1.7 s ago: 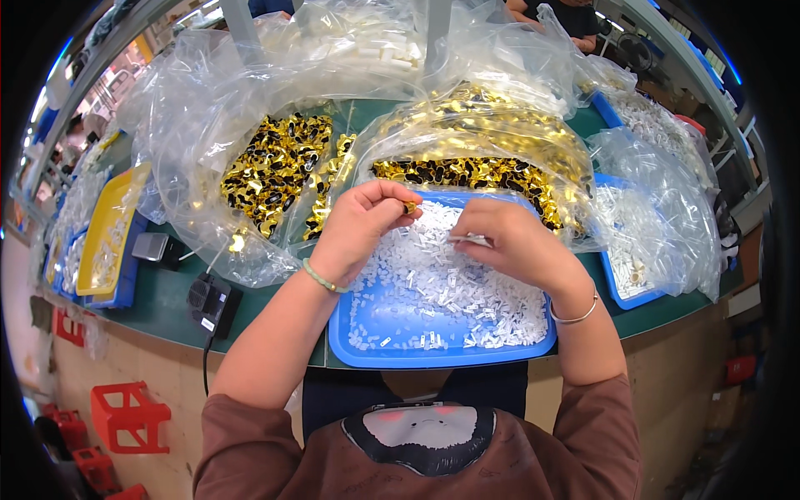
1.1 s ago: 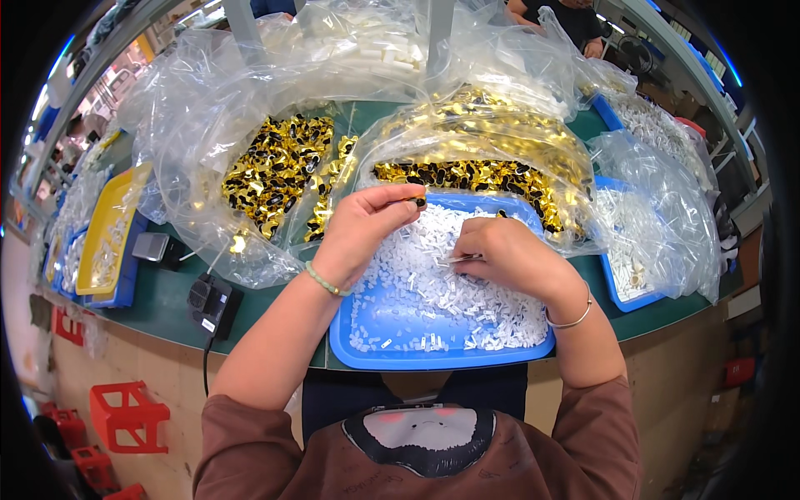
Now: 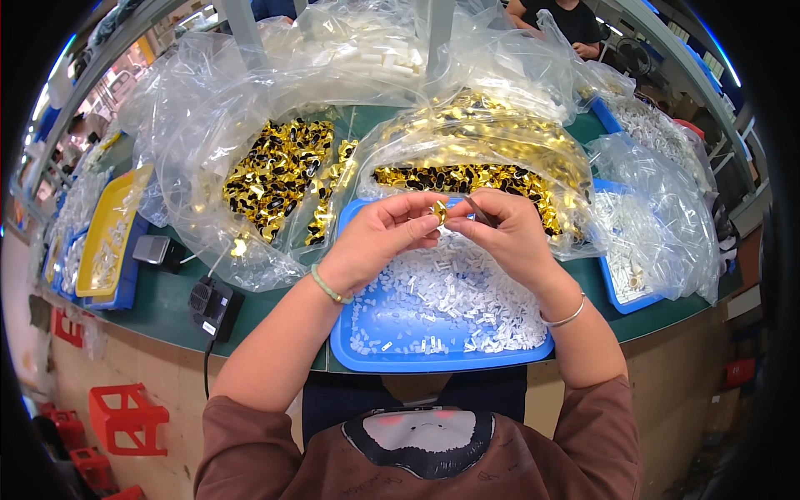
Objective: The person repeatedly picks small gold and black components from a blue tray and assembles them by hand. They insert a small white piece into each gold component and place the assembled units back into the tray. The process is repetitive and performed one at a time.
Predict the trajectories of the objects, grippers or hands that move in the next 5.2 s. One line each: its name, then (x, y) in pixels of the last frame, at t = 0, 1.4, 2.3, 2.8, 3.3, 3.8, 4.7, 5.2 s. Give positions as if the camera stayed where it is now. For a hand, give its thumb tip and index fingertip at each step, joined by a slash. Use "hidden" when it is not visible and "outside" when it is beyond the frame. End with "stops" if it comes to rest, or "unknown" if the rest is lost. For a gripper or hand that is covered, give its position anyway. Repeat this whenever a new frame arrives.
metal tweezers: (479, 211) (489, 221) (481, 205) (515, 205) (491, 210) (490, 213) (493, 230) (499, 221)
gold and black component: (439, 211) (437, 217) (424, 212) (424, 218) (422, 218) (424, 219) hidden hidden
gold and black component: hidden hidden hidden hidden hidden hidden (505, 236) (472, 232)
left hand: (431, 221)/(440, 206) (437, 232)/(438, 215) (428, 222)/(431, 204) (423, 229)/(428, 206) (420, 228)/(426, 206) (418, 228)/(426, 206) (425, 241)/(434, 221) (446, 261)/(460, 226)
right hand: (455, 224)/(454, 218) (459, 216)/(461, 213) (465, 208)/(455, 194) (521, 174)/(501, 198) (472, 219)/(475, 210) (469, 219)/(473, 210) (500, 243)/(497, 238) (482, 247)/(477, 233)

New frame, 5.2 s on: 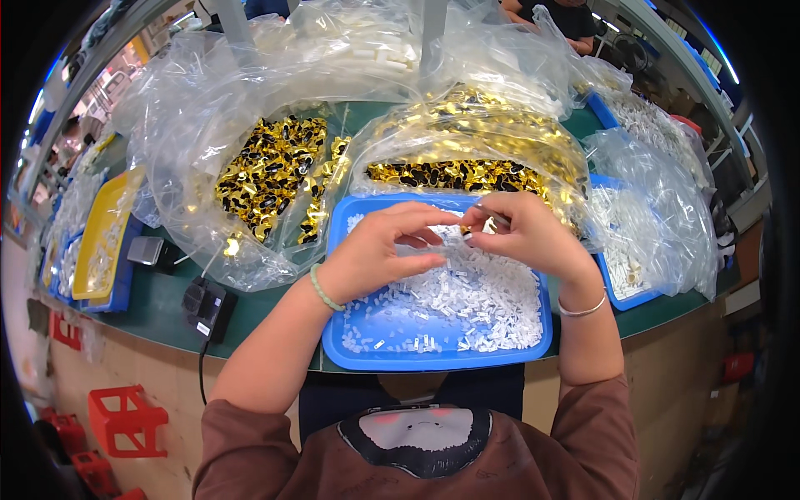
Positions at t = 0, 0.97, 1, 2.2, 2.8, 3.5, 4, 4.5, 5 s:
gold and black component: (468, 229) (431, 223) (430, 221) (431, 216) (434, 218) (430, 226) (426, 224) (434, 228) (434, 230)
left hand: (440, 259)/(455, 223) (428, 237)/(436, 216) (426, 234)/(434, 212) (428, 232)/(430, 194) (428, 233)/(433, 199) (422, 226)/(435, 208) (424, 232)/(439, 210) stops
right hand: (478, 244)/(472, 230) (457, 220)/(453, 212) (457, 222)/(453, 214) (449, 227)/(443, 206) (444, 223)/(447, 203) (439, 241)/(435, 219) stops

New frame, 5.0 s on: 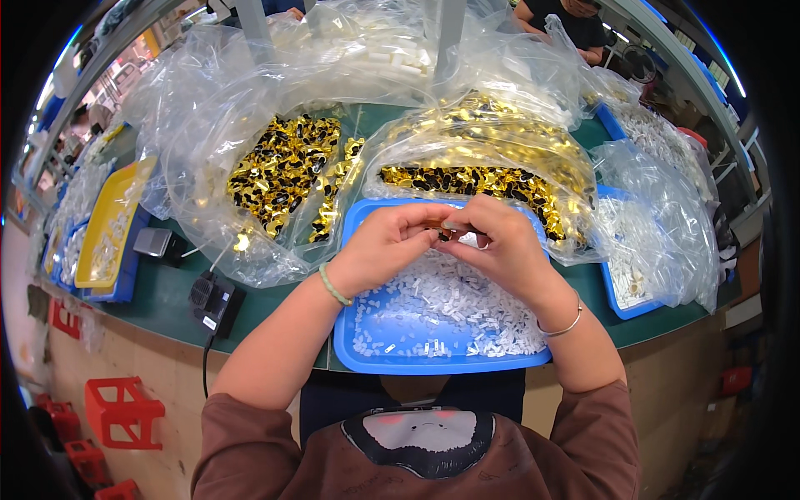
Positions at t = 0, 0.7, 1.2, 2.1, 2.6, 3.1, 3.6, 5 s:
metal tweezers: hidden (508, 192) (488, 218) (457, 275) (455, 277) (490, 204) (492, 219) (520, 200)
gold and black component: (445, 234) (418, 201) (425, 207) (415, 198) (424, 198) (441, 214) (441, 216) (300, 143)
left hand: (439, 235)/(455, 216) (420, 208)/(429, 191) (424, 215)/(437, 196) (417, 201)/(427, 187) (415, 197)/(430, 186) (429, 211)/(443, 197) (438, 223)/(442, 207) (292, 148)/(310, 143)
right hand: (447, 248)/(449, 226) (490, 200)/(487, 186) (466, 220)/(464, 209) (460, 289)/(451, 277) (457, 285)/(453, 275) (463, 219)/(459, 215) (463, 219)/(464, 211) (497, 199)/(492, 186)

